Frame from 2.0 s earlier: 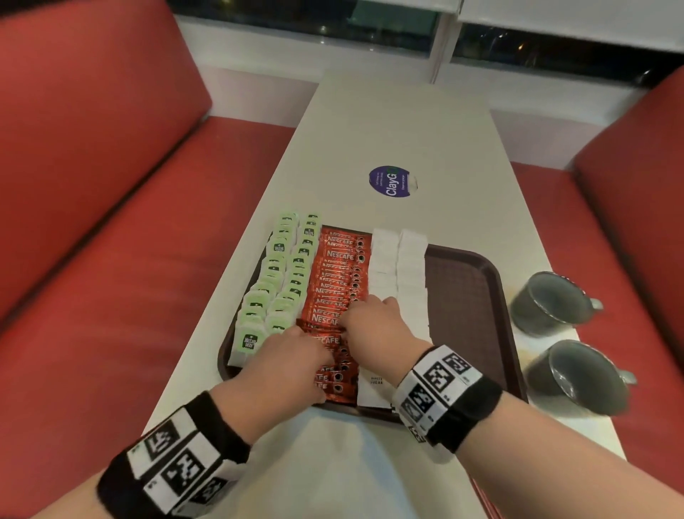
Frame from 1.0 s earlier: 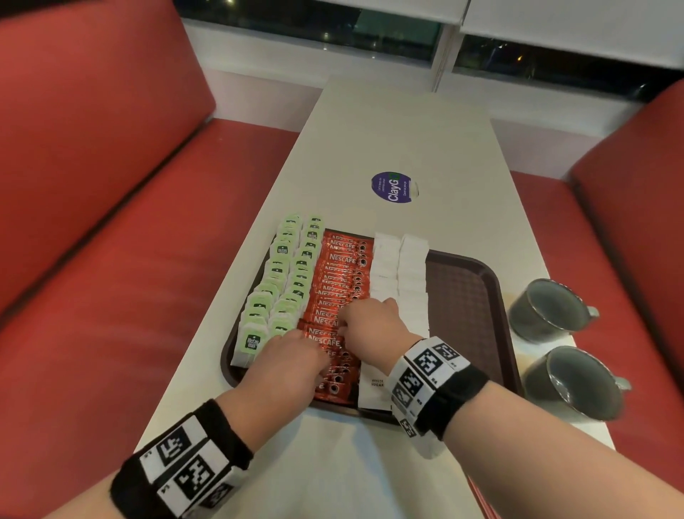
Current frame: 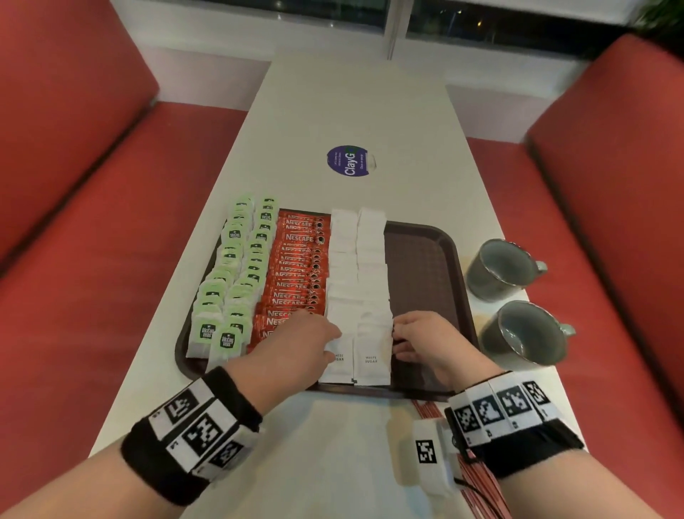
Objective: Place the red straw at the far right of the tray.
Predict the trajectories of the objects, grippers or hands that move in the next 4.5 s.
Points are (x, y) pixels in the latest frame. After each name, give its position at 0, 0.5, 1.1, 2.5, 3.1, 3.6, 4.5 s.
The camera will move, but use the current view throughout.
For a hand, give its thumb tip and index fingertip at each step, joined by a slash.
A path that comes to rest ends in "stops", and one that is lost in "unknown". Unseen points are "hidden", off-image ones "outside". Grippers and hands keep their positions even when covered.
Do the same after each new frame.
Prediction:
large bundle of red straws: (470, 471) (470, 471) (488, 481) (416, 419) (596, 413) (485, 354) (428, 368)
left hand: (337, 344)/(339, 326) (338, 350)/(342, 323) (443, 452)/(464, 437) (313, 428)/(319, 427) (454, 393)/(478, 431) (432, 392)/(451, 396) (414, 345)/(441, 371)
right hand: (397, 334)/(390, 327) (452, 332)/(434, 323) (467, 507)/(509, 454) (424, 459)/(408, 401) (523, 383)/(525, 385) (454, 380)/(476, 383) (378, 357)/(408, 386)

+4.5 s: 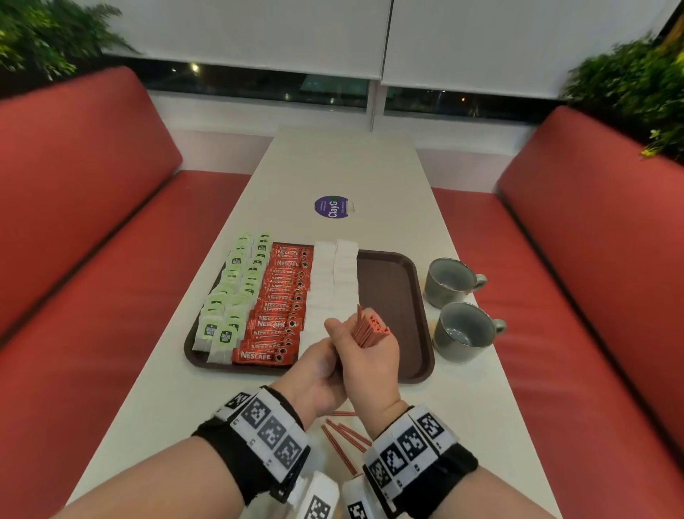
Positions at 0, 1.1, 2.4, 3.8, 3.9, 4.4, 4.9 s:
large bundle of red straws: (367, 332) (385, 264) (393, 288) stops
single red straw: (342, 413) (342, 413) (342, 414) (304, 432) (307, 416) (296, 392) (276, 405)
small bunch of red straws: (346, 441) hidden (356, 447) (354, 450) (355, 441) (365, 410) (292, 424)
left hand: (359, 320)/(375, 333) (255, 320)/(267, 325) (322, 409)/(327, 408) (269, 422)/(277, 420) (267, 420)/(280, 417) (262, 420)/(288, 415) (267, 425)/(254, 420)
right hand: (328, 321)/(346, 337) (384, 287)/(394, 282) (349, 493)/(373, 459) (383, 457)/(373, 459) (382, 454)/(370, 455) (379, 435)/(374, 448) (298, 420)/(297, 421)

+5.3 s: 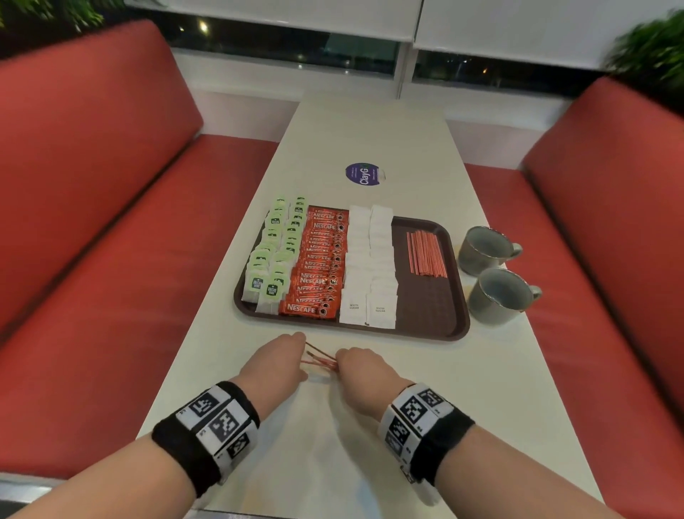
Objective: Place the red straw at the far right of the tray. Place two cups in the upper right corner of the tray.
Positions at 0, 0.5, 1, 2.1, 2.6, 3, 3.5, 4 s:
single red straw: (318, 351) (401, 298) (412, 261) hidden hidden hidden hidden hidden
small bunch of red straws: (323, 363) (401, 302) (412, 261) hidden hidden hidden hidden hidden
left hand: (306, 368)/(300, 352) (343, 299)/(356, 319) (379, 271)/(404, 277) (355, 254)/(367, 264) (359, 263)/(371, 272) (429, 250)/(439, 257) (495, 199)/(497, 222) (498, 207)/(502, 237)
right hand: (349, 370)/(341, 368) (387, 310)/(387, 309) (391, 268)/(387, 261) (427, 250)/(430, 253) (411, 273)/(399, 269) (493, 343)/(516, 323) (470, 314)/(509, 292) (471, 306)/(511, 283)

